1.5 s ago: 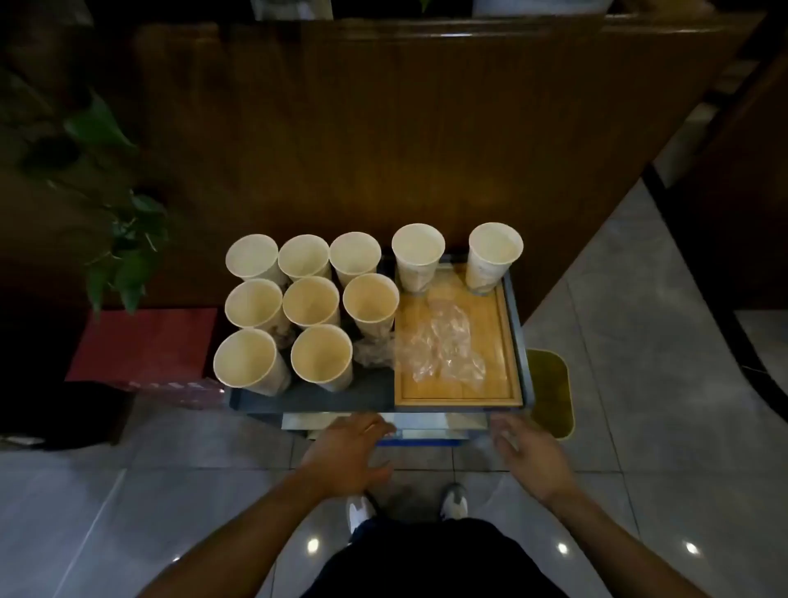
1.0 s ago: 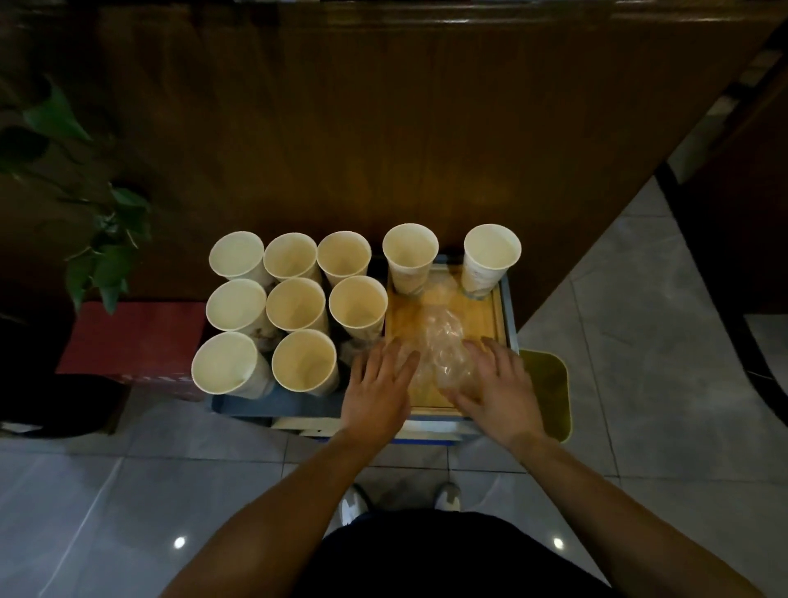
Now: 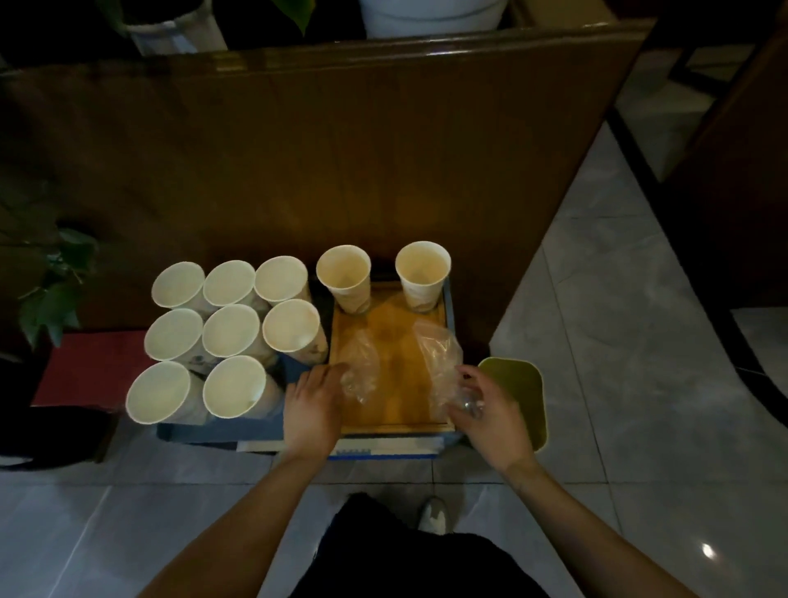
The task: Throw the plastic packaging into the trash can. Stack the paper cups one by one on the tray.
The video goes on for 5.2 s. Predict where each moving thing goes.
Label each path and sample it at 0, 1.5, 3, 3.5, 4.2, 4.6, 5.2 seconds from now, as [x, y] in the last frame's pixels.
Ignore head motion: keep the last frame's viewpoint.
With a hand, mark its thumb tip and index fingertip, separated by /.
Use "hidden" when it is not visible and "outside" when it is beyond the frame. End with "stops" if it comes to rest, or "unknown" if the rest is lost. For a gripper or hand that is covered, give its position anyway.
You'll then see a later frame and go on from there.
clear plastic wrapper: [357, 367] [521, 445] [524, 386] hidden hidden hidden hidden
clear plastic wrapper: [443, 367] [561, 463] hidden hidden hidden hidden hidden
left hand: [329, 403]/[341, 380] [518, 444]/[519, 427] [530, 411]/[526, 408] [581, 399]/[585, 389] [472, 463]/[481, 447] [346, 482]/[350, 462] [203, 459]/[202, 425]
right hand: [442, 407]/[454, 368] [550, 479]/[568, 468] [562, 420]/[562, 417] [643, 413]/[639, 400] [567, 450]/[555, 429] [433, 440]/[425, 434] [280, 438]/[288, 394]

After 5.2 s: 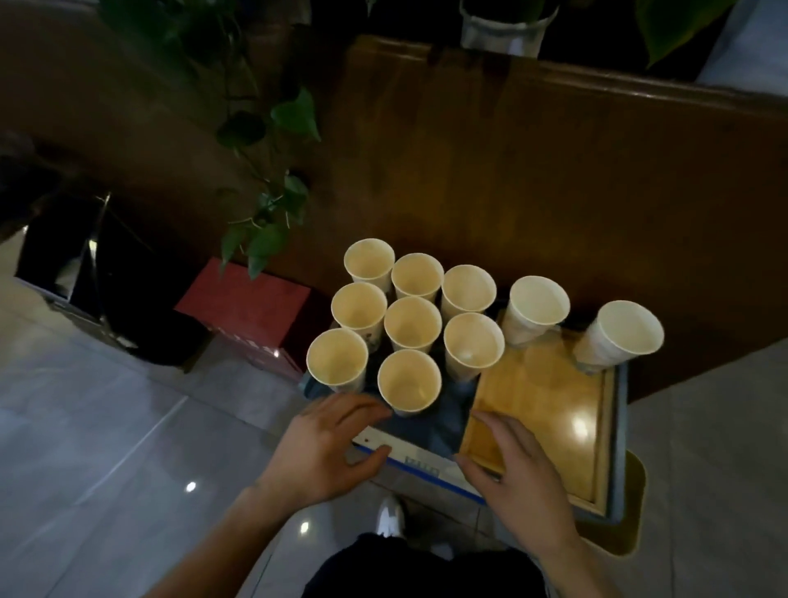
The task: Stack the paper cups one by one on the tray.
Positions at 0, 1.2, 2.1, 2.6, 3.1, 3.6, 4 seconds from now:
white paper cup: [339, 361] [345, 367] [552, 405] [603, 303] [569, 265] [559, 290] [552, 299]
white paper cup: [409, 382] [416, 398] [631, 443] [736, 336] [682, 294] [646, 309] [633, 316]
left hand: [390, 447]/[392, 412] [369, 391]/[339, 325] [568, 409]/[579, 349] [611, 316]/[631, 245] [576, 273]/[594, 211] [566, 315]/[587, 261] [565, 320]/[576, 270]
right hand: [460, 456]/[471, 412] [387, 417]/[425, 358] [648, 432]/[675, 382] [756, 335]/outside [678, 294]/[729, 244] [636, 315]/[677, 272] [620, 324]/[658, 282]

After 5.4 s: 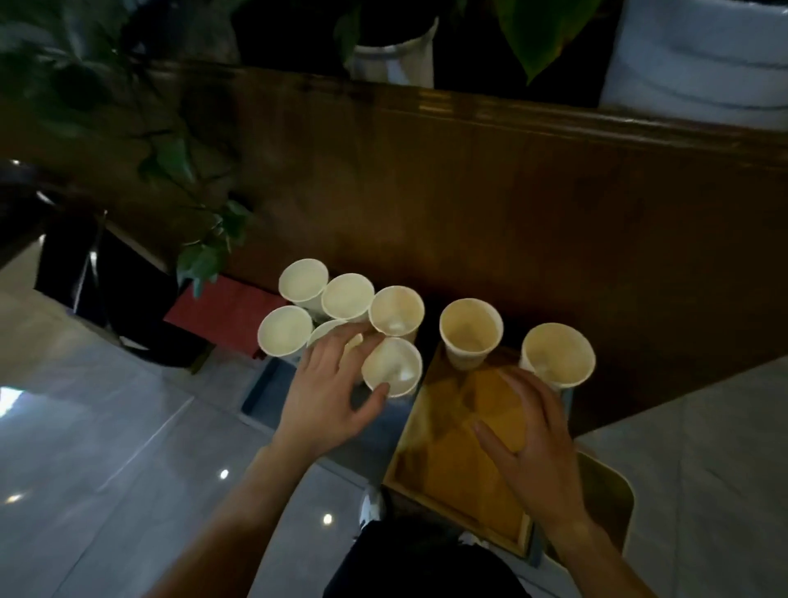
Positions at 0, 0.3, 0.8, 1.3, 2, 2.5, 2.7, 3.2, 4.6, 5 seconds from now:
white paper cup: [330, 338] [330, 338] [338, 347] [340, 351] [347, 378] [442, 347] [470, 323] [485, 289] [479, 319] [480, 323]
white paper cup: [393, 367] [393, 367] [390, 368] [389, 367] [415, 395] [543, 384] [585, 363] [614, 319] [560, 345] [559, 349]
left hand: [386, 385]/[375, 333] [341, 390]/[328, 336] [345, 376]/[338, 316] [345, 375]/[347, 316] [359, 365]/[377, 314] [454, 329]/[477, 280] [482, 303]/[504, 253] [500, 280]/[509, 227] [496, 345]/[498, 290] [498, 348]/[497, 297]
right hand: [475, 421]/[499, 372] [421, 419]/[441, 367] [372, 391]/[409, 328] [370, 386]/[395, 325] [403, 396]/[434, 338] [537, 374]/[582, 310] [585, 352]/[631, 283] [600, 332]/[660, 256] [535, 362]/[583, 303] [533, 367]/[576, 308]

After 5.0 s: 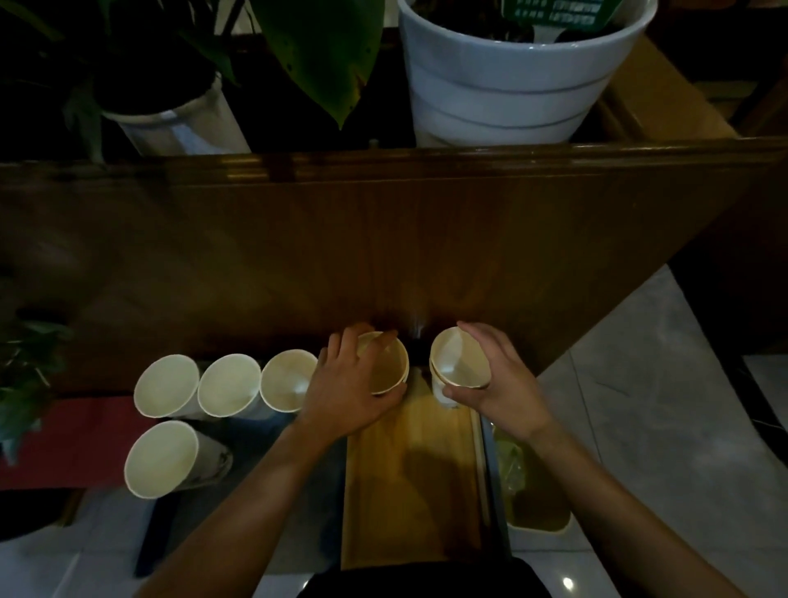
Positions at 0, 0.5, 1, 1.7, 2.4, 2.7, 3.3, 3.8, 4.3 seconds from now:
white paper cup: [172, 459] [172, 459] [172, 459] [172, 459] [172, 459] [172, 459] [179, 455] [176, 462] [183, 481]
white paper cup: [292, 381] [292, 381] [292, 381] [292, 381] [292, 381] [292, 381] [285, 387] [279, 405] [285, 459]
left hand: [406, 385]/[389, 331] [410, 389]/[389, 335] [412, 393]/[386, 334] [358, 494]/[339, 457] [185, 550]/[181, 499] [179, 493]/[144, 426] [192, 484]/[158, 415] [194, 485]/[160, 420] [186, 502]/[161, 433]
right hand: [444, 390]/[462, 320] [444, 400]/[458, 333] [445, 407]/[464, 334] [441, 474]/[432, 456] [293, 491]/[290, 464] [258, 443]/[266, 382] [268, 412]/[269, 349] [261, 425]/[269, 361] [275, 469]/[273, 403]

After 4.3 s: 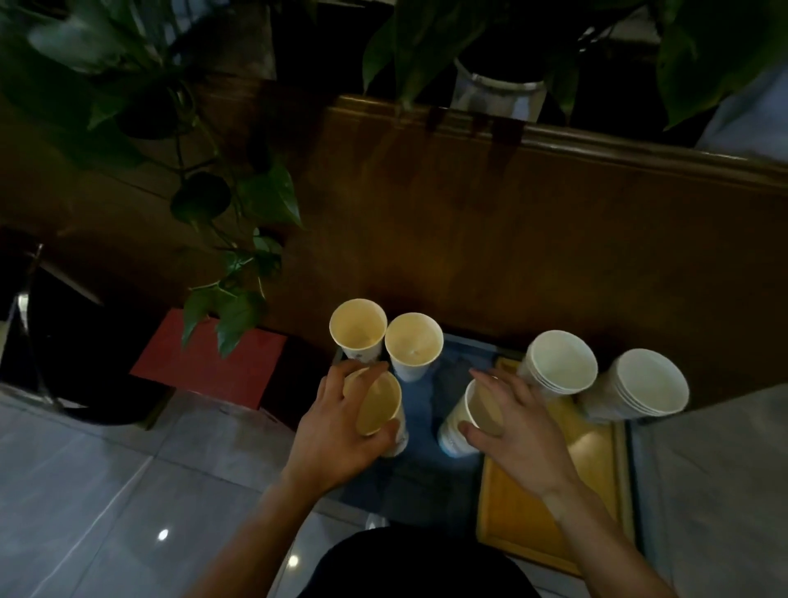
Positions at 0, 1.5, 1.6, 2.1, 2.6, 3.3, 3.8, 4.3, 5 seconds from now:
white paper cup: [379, 409] [621, 329] [617, 327] [596, 335] [578, 352] [569, 360] [568, 360] stops
white paper cup: [473, 418] [766, 368] [753, 363] [701, 363] [669, 368] [655, 372] [646, 375] [653, 382] [653, 382]
left hand: [396, 427]/[382, 360] [642, 343]/[658, 285] [637, 338]/[657, 283] [617, 354]/[630, 308] [594, 381]/[608, 334] [587, 389]/[598, 341] [591, 388]/[593, 342] [592, 401]/[585, 338] [437, 438]/[428, 417]
right hand: [462, 424]/[471, 364] [741, 370]/[765, 307] [730, 363]/[749, 302] [673, 368]/[688, 314] [640, 377]/[656, 331] [628, 380]/[637, 339] [616, 389]/[626, 342] [632, 413]/[646, 371] [513, 461]/[506, 437]

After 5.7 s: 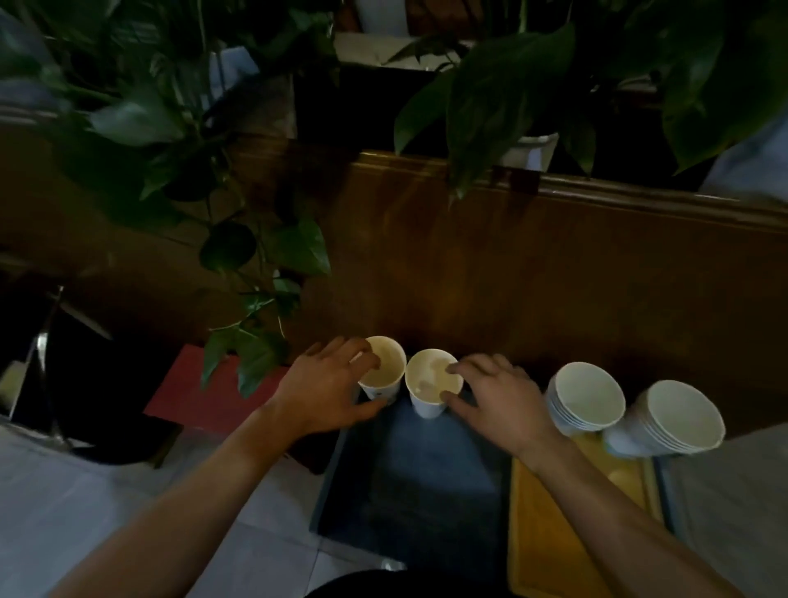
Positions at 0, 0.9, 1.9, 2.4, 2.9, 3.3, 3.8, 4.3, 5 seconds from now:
white paper cup: [382, 367] [386, 367] [467, 466] [573, 459] [658, 360] [640, 362] [626, 370] [615, 385] [602, 391]
white paper cup: [433, 381] [427, 379] [545, 492] [683, 511] outside [755, 395] [708, 395] [688, 404] [673, 407]
left hand: [382, 398]/[373, 363] [395, 395]/[399, 341] [478, 465]/[479, 408] [585, 460]/[595, 399] [666, 377]/[677, 310] [649, 383]/[658, 319] [643, 400]/[640, 342] [634, 417]/[625, 358] [624, 421]/[613, 367]
right hand: [441, 393]/[444, 364] [414, 400]/[417, 344] [526, 482]/[523, 427] [669, 503]/[659, 430] [783, 399]/outside [740, 393]/[757, 333] [686, 400]/[703, 346] [670, 411]/[679, 362] [649, 416]/[664, 368]

